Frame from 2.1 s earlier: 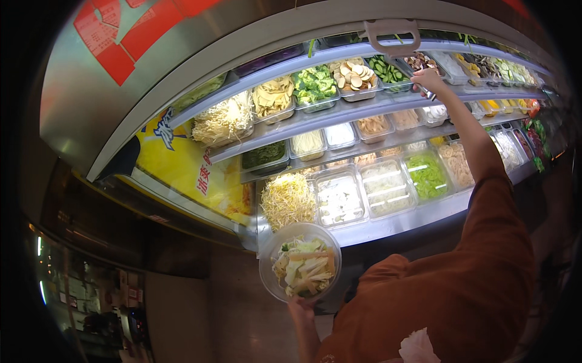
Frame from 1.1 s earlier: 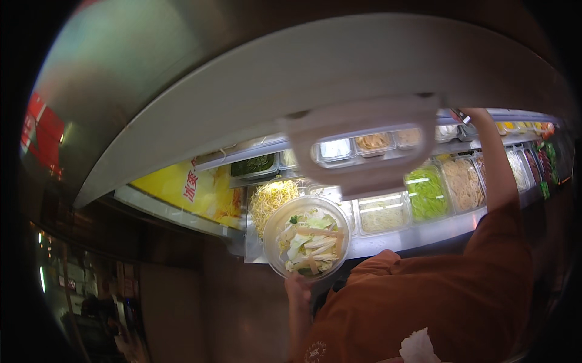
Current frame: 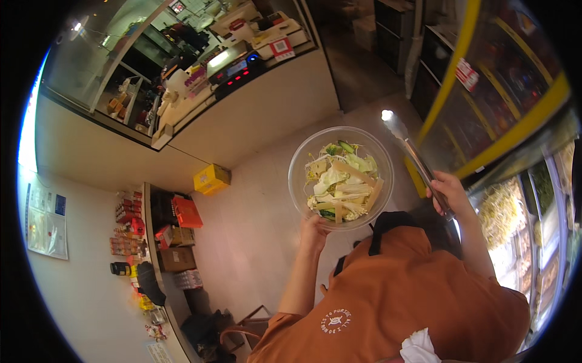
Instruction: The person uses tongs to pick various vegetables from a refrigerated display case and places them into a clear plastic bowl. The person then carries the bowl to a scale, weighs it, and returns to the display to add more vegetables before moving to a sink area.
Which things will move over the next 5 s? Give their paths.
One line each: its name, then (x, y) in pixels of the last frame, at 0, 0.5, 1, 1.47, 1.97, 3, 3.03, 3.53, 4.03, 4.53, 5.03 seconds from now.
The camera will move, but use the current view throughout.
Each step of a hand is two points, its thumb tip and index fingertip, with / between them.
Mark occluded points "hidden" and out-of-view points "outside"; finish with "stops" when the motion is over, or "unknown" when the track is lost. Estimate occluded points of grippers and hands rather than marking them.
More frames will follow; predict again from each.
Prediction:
clear plastic bowl of vegetables: (341, 179) (250, 76) (228, 59) (224, 48) (224, 48) (272, 39) (280, 37) (370, 1) outside outside outside
metal tongs: (417, 163) (319, 78) (269, 46) (250, 40) (239, 40) (318, 27) (327, 27) (415, 25) (399, 1) outside outside
left hand: (322, 219)/(321, 201) (248, 105)/(252, 104) (226, 77)/(229, 78) (240, 71)/(245, 72) (237, 83)/(241, 84) (254, 64)/(263, 66) (261, 61)/(270, 64) (348, 16)/(357, 21) outside outside outside
right hand: (434, 181)/(426, 173) (327, 83)/(326, 87) (271, 48)/(274, 51) (252, 41)/(255, 44) (242, 40)/(243, 43) (305, 36)/(312, 38) (314, 35)/(321, 37) (405, 29)/(412, 31) (397, 3)/(400, 5) outside outside

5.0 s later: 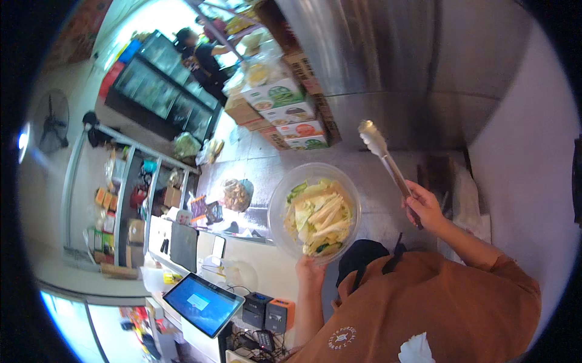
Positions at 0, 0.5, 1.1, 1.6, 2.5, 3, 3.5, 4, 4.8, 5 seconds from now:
clear plastic bowl of vegetables: (315, 213) (233, 160) (173, 124) (170, 104) (187, 64) (209, 37) (223, 27) (227, 24) (224, 28) (222, 30)
metal tongs: (392, 171) (253, 131) (186, 101) (188, 88) (197, 52) (227, 33) (234, 20) (229, 20) (211, 37) (209, 42)
left hand: (312, 256)/(317, 239) (251, 193)/(253, 189) (182, 149)/(188, 148) (171, 124)/(176, 124) (186, 79)/(188, 78) (204, 49)/(208, 49) (219, 38)/(223, 39) (226, 33)/(228, 34) stops
right hand: (410, 199)/(404, 181) (268, 131)/(266, 129) (194, 100)/(194, 101) (189, 90)/(192, 90) (196, 55)/(199, 55) (223, 36)/(227, 36) (233, 22)/(236, 21) (232, 20)/(233, 20) (214, 36)/(214, 36) (212, 40)/(212, 41)

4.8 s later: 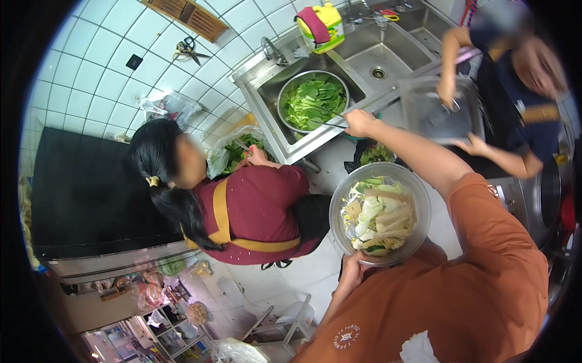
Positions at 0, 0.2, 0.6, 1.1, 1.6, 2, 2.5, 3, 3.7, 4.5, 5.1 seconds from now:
clear plastic bowl of vegetables: (379, 214) (371, 203) (361, 199) (355, 187) (350, 170) (352, 174) (359, 187) (353, 192) (358, 160) (334, 283) (289, 360)
metal tongs: (331, 125) (326, 111) (327, 106) (326, 93) (333, 89) (336, 94) (327, 103) (332, 104) (372, 66) (365, 233) outside
bunch of green bok choy leaves: hidden hidden hidden hidden hidden hidden hidden (310, 98) (315, 62) (343, 268) (283, 360)
left hand: (360, 254)/(366, 245) (357, 245)/(361, 234) (351, 239)/(351, 227) (340, 228)/(346, 218) (338, 212)/(343, 203) (355, 213)/(356, 206) (368, 227)/(363, 220) (364, 231)/(359, 223) (369, 202)/(367, 196) (366, 326)/(352, 307) outside
right hand: (346, 131)/(349, 122) (339, 118)/(340, 113) (337, 109)/(337, 107) (341, 100)/(339, 100) (347, 94)/(346, 95) (351, 99)/(351, 101) (335, 109)/(338, 113) (343, 108)/(343, 109) (400, 70)/(384, 68) (419, 205)/(389, 207) outside/(266, 359)

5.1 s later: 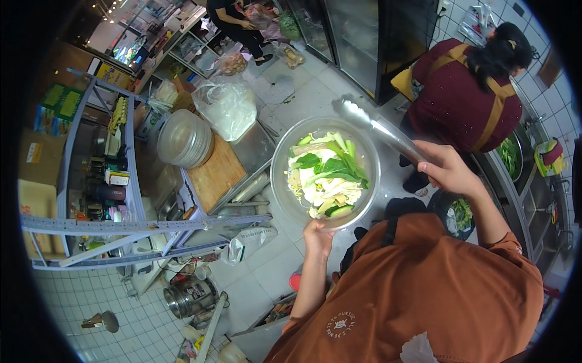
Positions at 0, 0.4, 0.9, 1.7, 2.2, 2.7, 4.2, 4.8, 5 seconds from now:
clear plastic bowl of vegetables: (326, 173) (299, 103) (249, 52) (200, 26) (168, 51) (145, 73) (106, 130) stops
metal tongs: (389, 134) (346, 77) (270, 16) (213, 13) (173, 41) (149, 63) (114, 110) (112, 118) (112, 116)
bunch of green bok choy leaves: (335, 166) (303, 97) (249, 41) (197, 18) (165, 44) (140, 66) (103, 126) stops
left hand: (321, 220)/(325, 207) (293, 146)/(298, 140) (249, 88)/(256, 85) (203, 44)/(206, 44) (177, 61)/(180, 63) (151, 82)/(154, 83) (107, 136)/(109, 137) stops
right hand: (420, 165)/(411, 145) (360, 91)/(357, 90) (277, 21)/(280, 22) (216, 13)/(219, 13) (180, 35)/(179, 36) (154, 56)/(153, 58) (116, 109)/(117, 109) (112, 118)/(114, 117) (112, 117)/(114, 116)

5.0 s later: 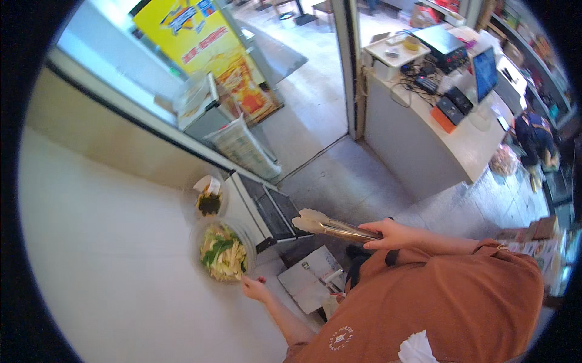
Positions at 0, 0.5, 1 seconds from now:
clear plastic bowl of vegetables: (225, 250) (242, 245) (242, 245)
metal tongs: (336, 228) (405, 194) (481, 158)
bunch of green bok choy leaves: (218, 249) (257, 246) hidden
left hand: (243, 272)/(255, 277) (390, 208)/(387, 209) (456, 201)/(454, 194)
right hand: (367, 247)/(359, 231) (423, 224)/(418, 207) (486, 188)/(484, 175)

